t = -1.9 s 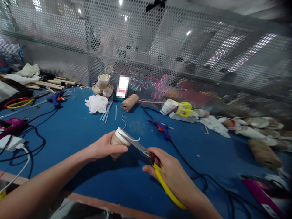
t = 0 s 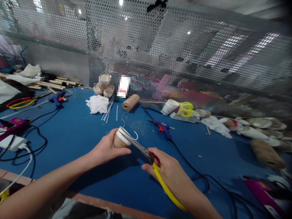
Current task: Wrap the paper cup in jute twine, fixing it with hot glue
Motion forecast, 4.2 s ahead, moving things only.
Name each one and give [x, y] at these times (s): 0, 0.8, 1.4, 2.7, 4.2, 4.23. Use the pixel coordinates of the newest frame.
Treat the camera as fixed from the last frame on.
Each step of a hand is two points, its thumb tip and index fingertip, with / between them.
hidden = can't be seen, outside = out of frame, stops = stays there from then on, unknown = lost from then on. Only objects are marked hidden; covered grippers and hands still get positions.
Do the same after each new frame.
twine-wrapped paper cup: [121, 139] [121, 145] [122, 143] [121, 150] [119, 148] [119, 148]
scissors with red and yellow handles: [153, 159] [157, 161] [156, 160] [155, 163] [158, 165] [158, 165]
left hand: [130, 150]/[123, 131] [128, 149]/[129, 140] [132, 150]/[128, 137] [129, 156]/[129, 134] [124, 146]/[128, 129] [124, 146]/[128, 130]
right hand: [143, 164]/[146, 158] [145, 171]/[149, 157] [146, 168]/[149, 158] [143, 177]/[147, 160] [146, 172]/[149, 162] [146, 173]/[149, 161]

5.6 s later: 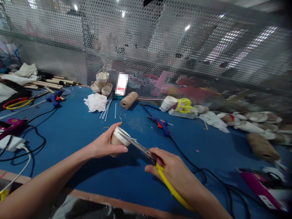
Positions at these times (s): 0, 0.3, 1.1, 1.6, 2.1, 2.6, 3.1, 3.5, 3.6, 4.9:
thin white paper rim strip: [132, 139] [133, 136] [135, 138] [136, 137] [137, 136] [136, 137] [136, 134] [136, 132] [138, 130] [132, 136]
left hand: [127, 149]/[122, 123] [125, 144]/[124, 124] [129, 149]/[124, 124] [122, 141]/[124, 123] [128, 150]/[125, 126] [128, 149]/[124, 124] [127, 149]/[123, 123] [126, 147]/[125, 126] [129, 150]/[126, 127] [128, 151]/[125, 124]

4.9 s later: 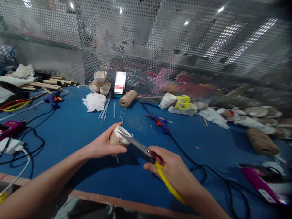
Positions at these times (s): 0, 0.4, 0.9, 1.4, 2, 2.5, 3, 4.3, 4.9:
twine-wrapped paper cup: [120, 139] [119, 138] [119, 138] [108, 133] [111, 129] [112, 132] [114, 133] [113, 135] [116, 138]
scissors with red and yellow handles: [154, 158] [154, 157] [155, 149] [150, 152] [147, 156] [160, 139] [168, 141] [169, 144] [169, 144]
blue hot glue gun: [161, 122] [161, 122] [161, 122] [161, 122] [161, 122] [161, 122] [161, 122] [161, 122] [153, 121]
thin white paper rim strip: [131, 135] [120, 160] [127, 148] [126, 131] [126, 131] [126, 131] [126, 131] hidden hidden
left hand: [127, 150]/[124, 124] [126, 148]/[123, 122] [124, 144]/[121, 122] [97, 120]/[121, 116] [105, 126]/[115, 112] [110, 134]/[115, 115] [112, 135]/[117, 117] [112, 135]/[118, 117] [115, 138]/[120, 122]
right hand: [143, 164]/[147, 157] [143, 163]/[148, 158] [147, 152]/[150, 149] [146, 166]/[145, 149] [150, 166]/[144, 151] [158, 142]/[161, 136] [168, 146]/[167, 137] [184, 120]/[181, 115] [154, 127]/[157, 125]

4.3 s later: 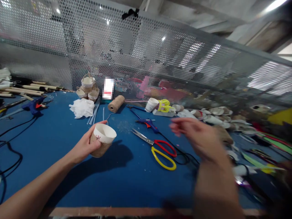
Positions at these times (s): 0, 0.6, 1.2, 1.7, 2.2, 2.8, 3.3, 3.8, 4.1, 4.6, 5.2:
twine-wrapped paper cup: [102, 140] [104, 143] [109, 144] [110, 146] [125, 131] [110, 147] [110, 153] [107, 141] [106, 137] [113, 146] [112, 149]
blue hot glue gun: [149, 124] [140, 124] stops
loose strand of jute twine: [108, 118] [108, 118] [108, 118] [108, 118] [107, 135] [123, 124] [124, 122] [126, 133] [125, 132] [122, 131] [123, 130]
left hand: [100, 140]/[106, 122] [103, 143]/[108, 127] [115, 149]/[110, 129] [119, 156]/[113, 133] [115, 158]/[113, 153] [118, 154]/[114, 128] [111, 142]/[117, 137] [114, 152]/[108, 125] [113, 149]/[107, 121] [116, 159]/[116, 134] [118, 161]/[116, 138]
right hand: [164, 121]/[162, 117] [141, 129]/[143, 127] [114, 146]/[115, 141] [116, 141]/[119, 148] [129, 133]/[130, 138] [121, 145]/[119, 149] [122, 140]/[122, 147] [139, 130]/[132, 131] [128, 135]/[122, 134] [118, 139]/[127, 148] [115, 143]/[120, 151]

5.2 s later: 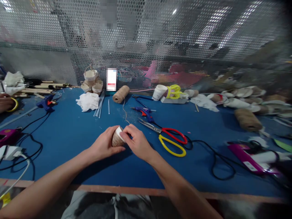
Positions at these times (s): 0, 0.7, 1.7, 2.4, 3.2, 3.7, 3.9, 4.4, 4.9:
twine-wrapped paper cup: [119, 138] [119, 139] [112, 122] [112, 123] [112, 122] [121, 131] [122, 134] [124, 145] [124, 143]
blue hot glue gun: [145, 113] [145, 113] hidden [211, 68] [140, 117] [145, 118] [142, 120] [137, 123] [146, 117]
loose strand of jute twine: [126, 118] [127, 121] [125, 115] [125, 115] [125, 119] [125, 114] [125, 113] [124, 110] [126, 117]
left hand: [124, 149]/[122, 128] [126, 143]/[124, 135] [118, 122]/[116, 117] [117, 124]/[116, 120] [116, 123]/[116, 119] [119, 128]/[121, 120] [121, 127]/[125, 126] [124, 141]/[127, 139] [121, 130]/[121, 137]
right hand: [121, 132]/[125, 139] [130, 125]/[129, 133] unknown

